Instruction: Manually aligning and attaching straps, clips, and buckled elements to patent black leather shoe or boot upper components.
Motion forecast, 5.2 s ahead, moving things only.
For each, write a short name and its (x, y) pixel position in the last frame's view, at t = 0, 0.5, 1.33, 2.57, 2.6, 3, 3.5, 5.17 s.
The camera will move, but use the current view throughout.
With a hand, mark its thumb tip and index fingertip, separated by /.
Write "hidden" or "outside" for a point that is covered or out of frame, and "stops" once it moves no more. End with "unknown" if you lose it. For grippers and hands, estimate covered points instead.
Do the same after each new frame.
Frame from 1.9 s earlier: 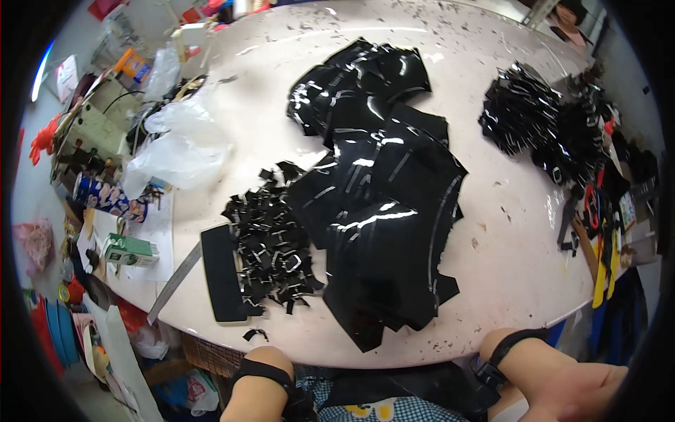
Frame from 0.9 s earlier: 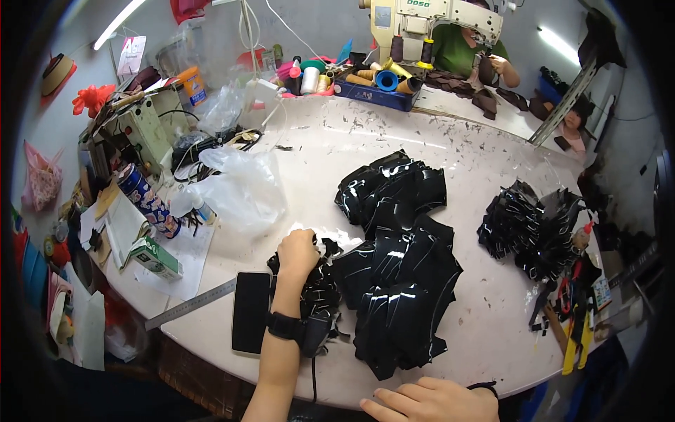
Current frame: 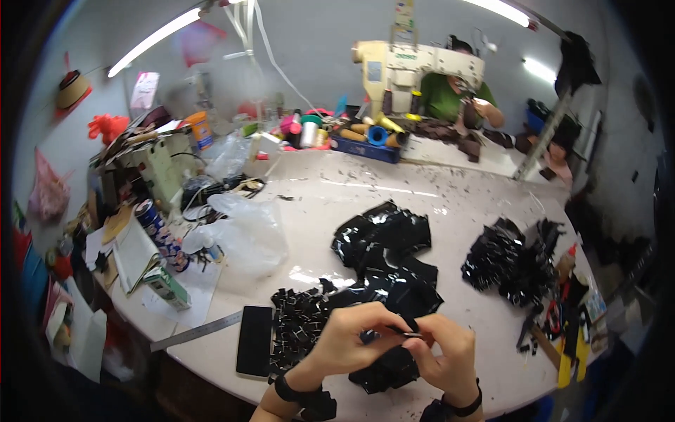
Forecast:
small black strap with metal buckle: (409, 332) (428, 336) (434, 352) (443, 339) (443, 339) (435, 334) (449, 333) (411, 357)
black patent leather shoe upper: (406, 301) (406, 301) (406, 301) (407, 325) (407, 324) (407, 317) (411, 312) (391, 323)
left hand: (399, 337)/(405, 324) (413, 338)/(422, 327) (418, 361)/(408, 354) (394, 346)/(382, 315) (393, 345)/(383, 314) (399, 337)/(392, 310) (416, 337)/(409, 323) (405, 357)/(407, 342)
right hand: (401, 341)/(413, 327) (425, 333)/(425, 326) (430, 357)/(435, 346) (445, 339)/(447, 342) (444, 339)/(447, 342) (439, 337)/(440, 340) (455, 333)/(454, 338) (414, 354)/(420, 344)

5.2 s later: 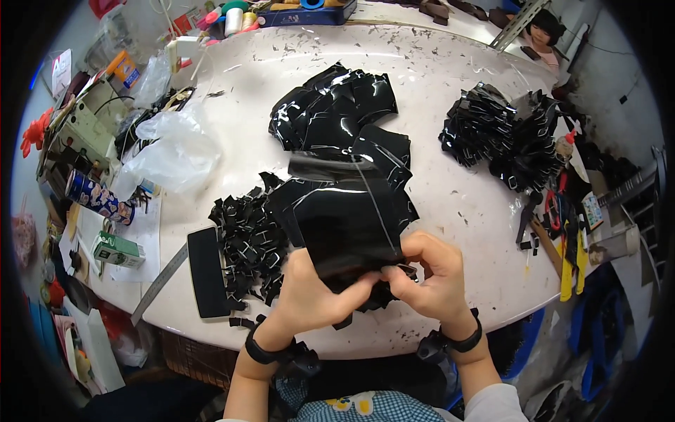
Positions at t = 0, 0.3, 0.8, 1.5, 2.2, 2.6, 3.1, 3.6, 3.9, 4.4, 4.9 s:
small black strap with metal buckle: (384, 274) (387, 270) (392, 264) (391, 258) (391, 262) (412, 277) (447, 280) (482, 281) (502, 282) stops
black patent leather shoe upper: (346, 224) (354, 271) (329, 232) (334, 233) (336, 214) (356, 230) (481, 230) (492, 236) stops
small black strap with metal buckle: hidden hidden hidden hidden hidden hidden hidden (244, 192) (313, 233) (365, 263) (377, 261)
left hand: (375, 275)/(375, 251) (377, 285)/(386, 268) (366, 270)/(368, 247) (368, 270)/(381, 251) (369, 251)/(371, 241) (389, 277)/(387, 253) (249, 201)/(247, 189) (246, 195)/(243, 193) (299, 220)/(303, 223) (356, 253)/(358, 251) (362, 262)/(364, 252)
right hand: (389, 266)/(396, 252) (389, 261)/(396, 250) (378, 269)/(384, 247) (385, 263)/(393, 254) (395, 264)/(413, 254) (404, 269)/(413, 231) (497, 259)/(505, 249) (429, 260)/(437, 239) (371, 269)/(373, 262) (370, 271)/(376, 258) (384, 261)/(388, 258)

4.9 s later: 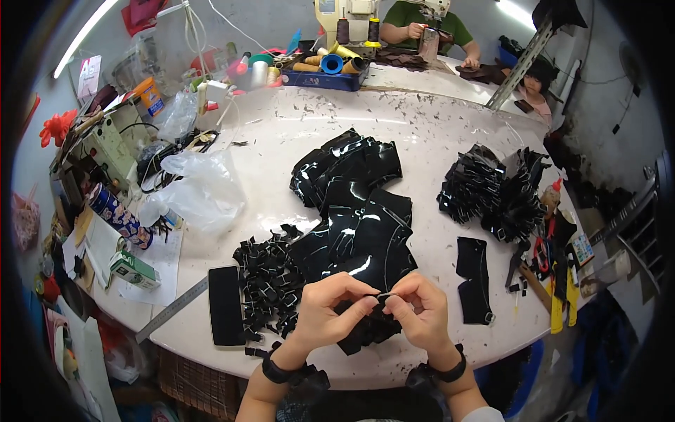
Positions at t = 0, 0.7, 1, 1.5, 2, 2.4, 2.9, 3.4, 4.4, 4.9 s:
small black strap with metal buckle: (383, 299) (417, 277) (410, 279) (389, 293) (391, 303) (430, 296) (390, 304) (391, 297) (393, 294) (399, 298)
black patent leather shoe upper: (374, 253) (370, 265) (368, 260) (355, 239) (363, 247) (329, 249) (353, 258) (350, 260) (450, 311) (356, 262)
left hand: (371, 299)/(372, 291) (370, 285)/(351, 261) (367, 280)/(349, 261) (347, 263)/(331, 254) (380, 300)/(379, 288) (350, 286)/(352, 276) (378, 297)/(377, 287) (382, 300)/(381, 287) (373, 293)/(388, 289) (375, 305)/(379, 290)
right hand: (388, 298)/(391, 297) (419, 279)/(419, 282) (411, 281)/(412, 286) (388, 301)/(390, 299) (396, 307)/(396, 304) (437, 297)/(434, 297) (395, 307)/(395, 304) (394, 298)/(395, 298) (394, 307)/(403, 288) (392, 302)/(397, 296)

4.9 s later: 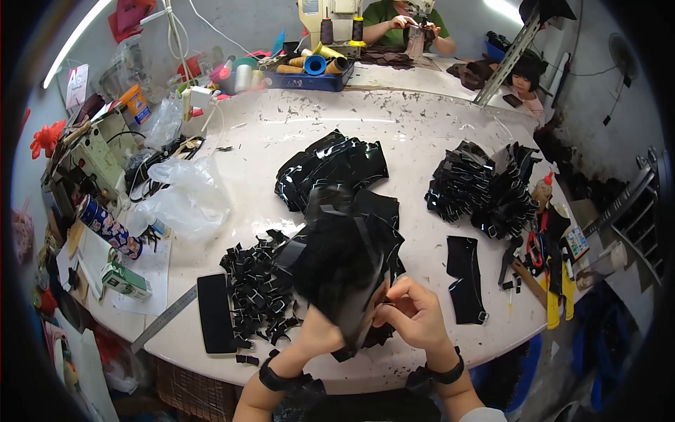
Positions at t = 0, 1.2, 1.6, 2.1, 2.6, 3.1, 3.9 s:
small black strap with metal buckle: (386, 303) (384, 311) (381, 316) (376, 310) (378, 308) hidden hidden
black patent leather shoe upper: (340, 269) (335, 271) (341, 271) (334, 267) (335, 270) (369, 265) (459, 273)
left hand: (363, 310)/(367, 295) (362, 305)/(364, 287) (370, 311)/(365, 292) (364, 306)/(355, 285) (364, 303)/(362, 289) (378, 332)/(382, 297) (275, 263)/(274, 255)
right hand: (379, 308)/(384, 301) (396, 296)/(392, 292) (385, 309)/(384, 307) (387, 302)/(391, 298) (384, 307)/(389, 307) (392, 306)/(398, 287) (452, 293)/(457, 281)

